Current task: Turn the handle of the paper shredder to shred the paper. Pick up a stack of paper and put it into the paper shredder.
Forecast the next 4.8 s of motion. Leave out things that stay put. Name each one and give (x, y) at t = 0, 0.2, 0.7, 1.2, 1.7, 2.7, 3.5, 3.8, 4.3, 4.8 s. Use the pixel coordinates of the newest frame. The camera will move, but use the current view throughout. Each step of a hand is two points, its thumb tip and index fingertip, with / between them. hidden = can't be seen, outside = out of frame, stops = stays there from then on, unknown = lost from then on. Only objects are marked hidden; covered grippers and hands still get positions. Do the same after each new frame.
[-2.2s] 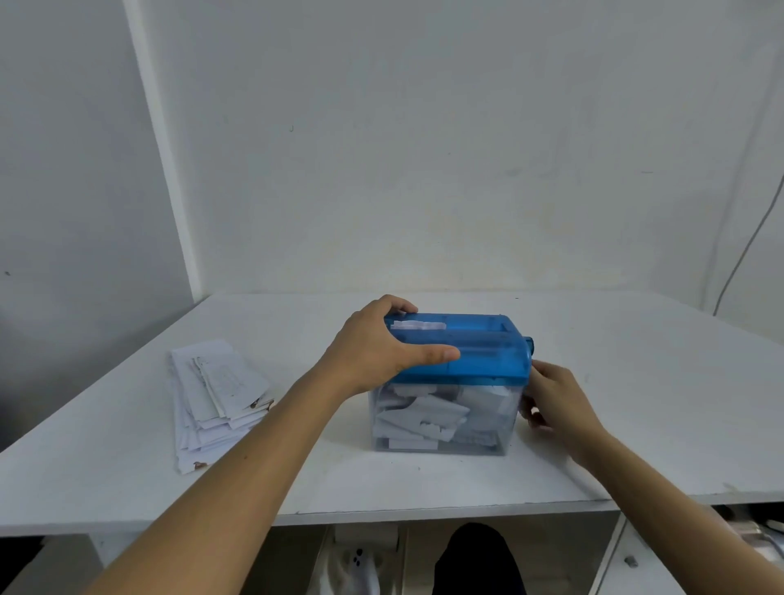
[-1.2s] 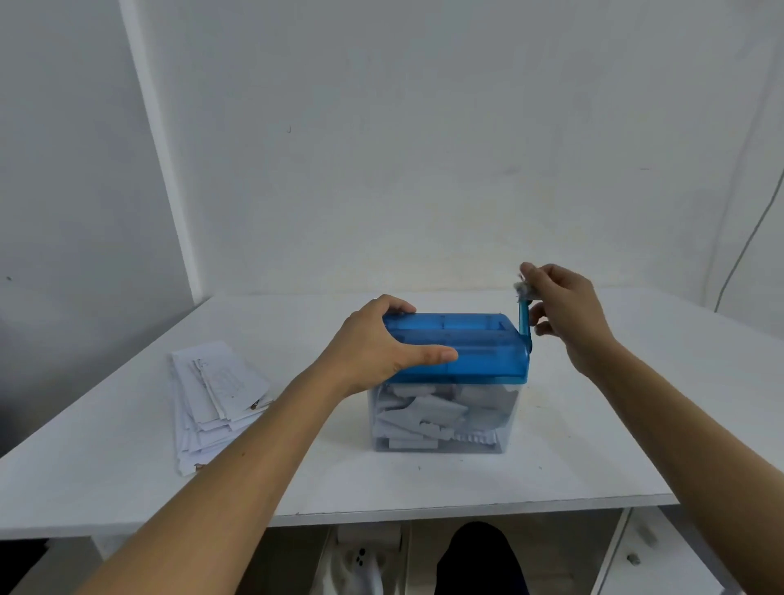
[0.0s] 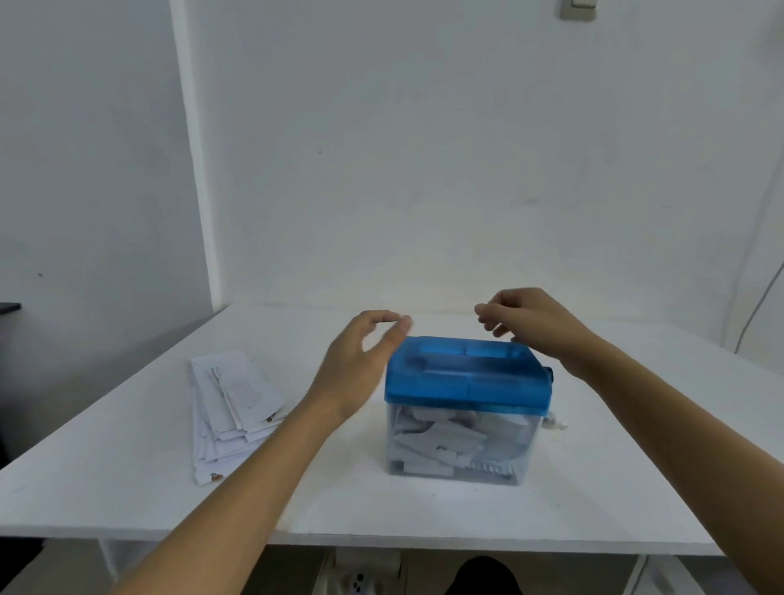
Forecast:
folded white papers with handwriting: (247, 393) (247, 393) (247, 393) (234, 395) (243, 390) (240, 389) (230, 366) (230, 371) (273, 221) (420, 251)
left hand: (409, 317)/(405, 317) (302, 349)/(304, 348) (237, 414)/(220, 396) (232, 418)/(225, 401) (234, 414)/(230, 398) (247, 412)/(236, 400) (243, 406)/(241, 411) (235, 404)/(244, 397) (268, 256)/(287, 257) (415, 288)/(417, 277)
right hand: (477, 304)/(479, 322) (420, 307)/(429, 321) (245, 397)/(254, 390) (250, 409)/(275, 389) (261, 413)/(271, 406) (276, 411)/(268, 392) (262, 404)/(258, 380) (265, 390)/(251, 386) (290, 270)/(283, 251) (436, 316)/(421, 289)

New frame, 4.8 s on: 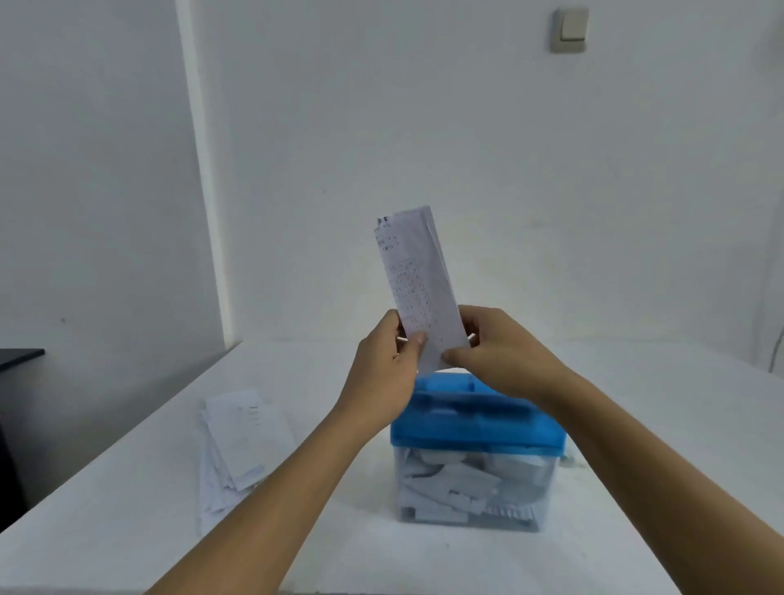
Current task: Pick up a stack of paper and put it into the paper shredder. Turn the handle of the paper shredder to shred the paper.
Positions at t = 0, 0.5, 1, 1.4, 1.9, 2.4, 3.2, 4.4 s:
blue shredder crank handle with white knob: (570, 456) (570, 456) (570, 456) (570, 456) (562, 448) (575, 442) (553, 373) (586, 396)
folded white papers with handwriting: (421, 288) (434, 310) (444, 316) (444, 316) (441, 319) (443, 323) (444, 331) (445, 354)
left hand: (419, 324)/(421, 312) (424, 356)/(427, 345) (431, 364)/(430, 358) (427, 366)/(427, 361) (428, 367)/(427, 359) (470, 381)/(436, 359) (478, 385)/(441, 355) (497, 409)/(447, 367)
right hand: (443, 351)/(426, 323) (449, 373)/(441, 352) (457, 365)/(457, 336) (603, 465)/(573, 396) (541, 482)/(546, 452) (586, 463)/(596, 465) (543, 373)/(543, 356) (584, 394)/(591, 371)

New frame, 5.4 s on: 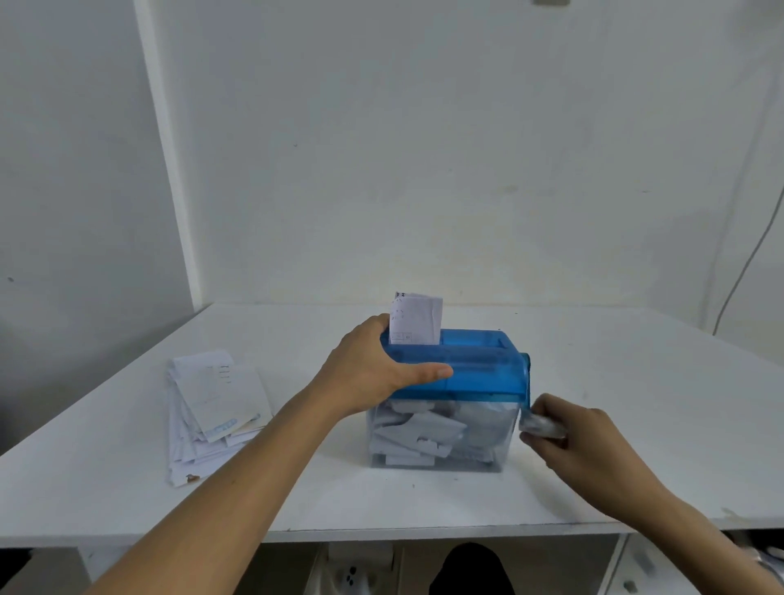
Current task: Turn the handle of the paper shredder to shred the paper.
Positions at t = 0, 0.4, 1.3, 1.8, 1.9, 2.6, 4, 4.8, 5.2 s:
blue shredder crank handle with white knob: (528, 411) (546, 377) (525, 396) (536, 401) (535, 393) (544, 346) (506, 336) (539, 361) (513, 330)
folded white papers with handwriting: (415, 320) (413, 324) (414, 337) (409, 342) (408, 340) hidden hidden hidden hidden
right hand: (517, 432)/(527, 434) (556, 405)/(561, 370) (497, 413)/(496, 389) (532, 426)/(544, 403) (535, 422)/(540, 402) (550, 359)/(545, 341) (506, 360)/(503, 328) (539, 375)/(549, 384) (505, 315)/(503, 317)

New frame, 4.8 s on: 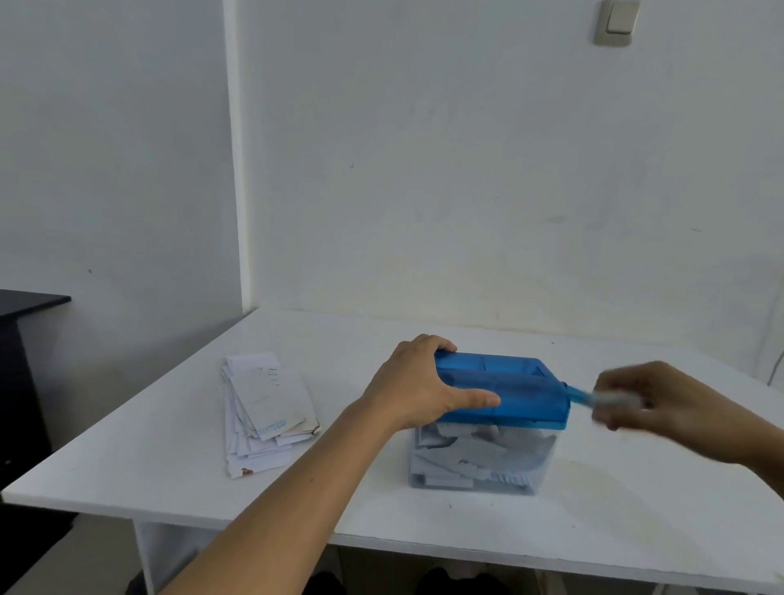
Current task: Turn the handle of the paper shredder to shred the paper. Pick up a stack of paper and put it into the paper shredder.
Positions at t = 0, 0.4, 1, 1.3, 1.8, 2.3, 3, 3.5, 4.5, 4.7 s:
blue shredder crank handle with white knob: (589, 399) (560, 364) (565, 392) stops
folded white papers with blue mark: (267, 399) (267, 399) (267, 399) (267, 399) (267, 399) (274, 396) (291, 386) (288, 386) (291, 381) (291, 376)
left hand: (499, 402)/(455, 349) (497, 404)/(459, 349) (494, 392)/(456, 344) (454, 326)/(439, 322) (239, 393)/(236, 393) (257, 407)/(251, 395) (272, 414)/(263, 397) (271, 412)/(270, 395) (274, 395)/(270, 410) (259, 390)/(266, 416)
right hand: (586, 412)/(596, 422) (550, 348)/(548, 349) (539, 338)/(526, 341) (469, 311)/(461, 313) (294, 378)/(293, 375) (270, 415)/(300, 392) (302, 414)/(312, 409) (297, 416)/(305, 400) (300, 401)/(312, 380) (305, 400)/(314, 383)

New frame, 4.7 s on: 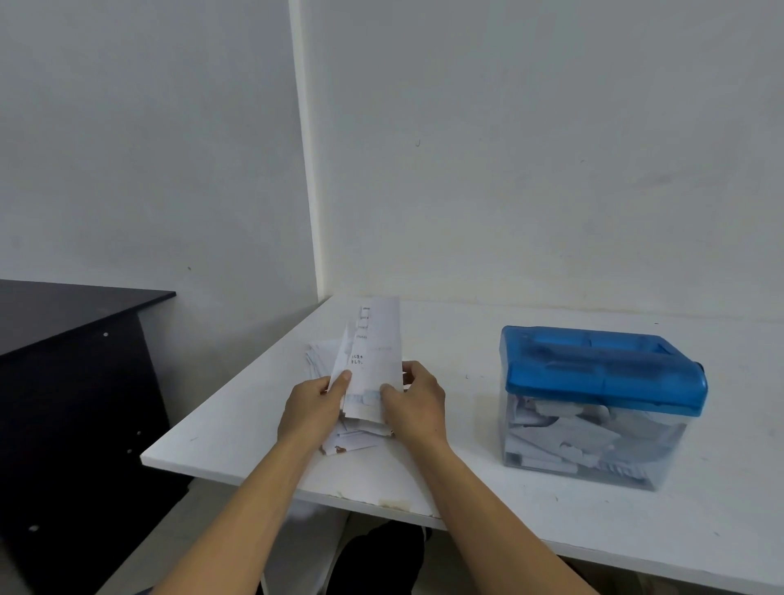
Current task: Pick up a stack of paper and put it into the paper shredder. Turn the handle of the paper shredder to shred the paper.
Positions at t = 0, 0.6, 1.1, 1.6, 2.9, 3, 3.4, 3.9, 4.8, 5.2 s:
blue shredder crank handle with white knob: (703, 375) (703, 375) (703, 375) (703, 375) (703, 375) (703, 375) (703, 375) (703, 375) (729, 386) (721, 344)
folded white papers with blue mark: (374, 358) (363, 370) (371, 360) (367, 344) (580, 259) (577, 260) (575, 264) (568, 266) (580, 265) (591, 275)
white paper slip with dark logo: (342, 358) (320, 366) (320, 375) (319, 370) (329, 392) stops
left hand: (344, 372)/(351, 398) (345, 377)/(345, 378) (338, 390)/(325, 405) (331, 366)/(326, 360) (564, 313)/(546, 291) (565, 316)/(549, 292) (563, 317)/(554, 303) (549, 319)/(548, 309) (556, 322)/(561, 317) (555, 328)/(561, 320)
right hand: (389, 383)/(396, 366) (376, 387)/(381, 368) (399, 391)/(395, 366) (400, 383)/(391, 363) (572, 316)/(565, 300) (577, 316)/(569, 302) (589, 319)/(578, 295) (721, 425)/(665, 356) (708, 419)/(781, 431) (681, 319)/(722, 340)

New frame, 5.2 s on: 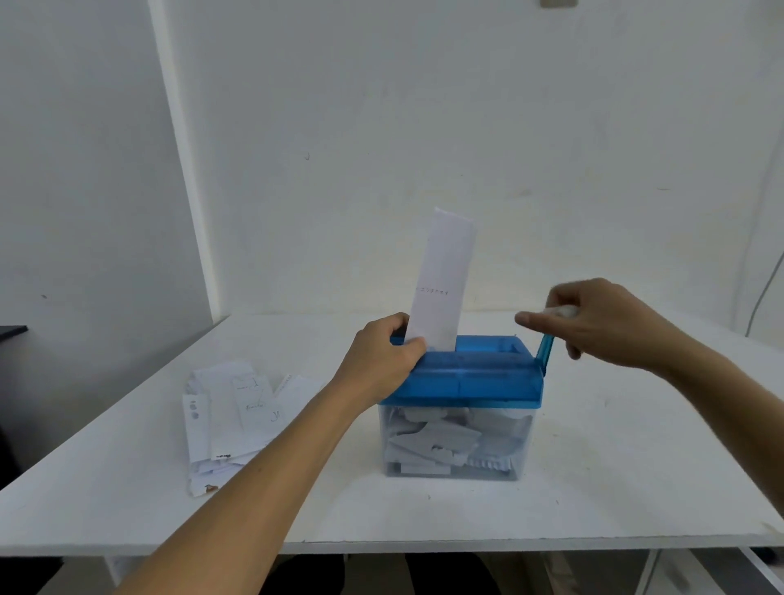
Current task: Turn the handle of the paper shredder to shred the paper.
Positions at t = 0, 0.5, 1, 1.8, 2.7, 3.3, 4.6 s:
blue shredder crank handle with white knob: (548, 336) (539, 360) (547, 416) (539, 352) (563, 371) (533, 340) (548, 327)
folded white papers with blue mark: (441, 283) (443, 291) (447, 299) (448, 314) (447, 329) (447, 336) hidden
left hand: (423, 334)/(428, 326) (455, 344)/(430, 323) (467, 359)/(431, 321) (466, 362)/(435, 324) (467, 364)/(434, 325) (468, 364)/(436, 322) (474, 367)/(441, 329)
right hand: (515, 318)/(548, 333) (505, 338)/(510, 363) (545, 391)/(543, 441) (513, 325)/(520, 342) (563, 372)/(568, 369) (551, 338)/(528, 325) (546, 317)/(559, 286)

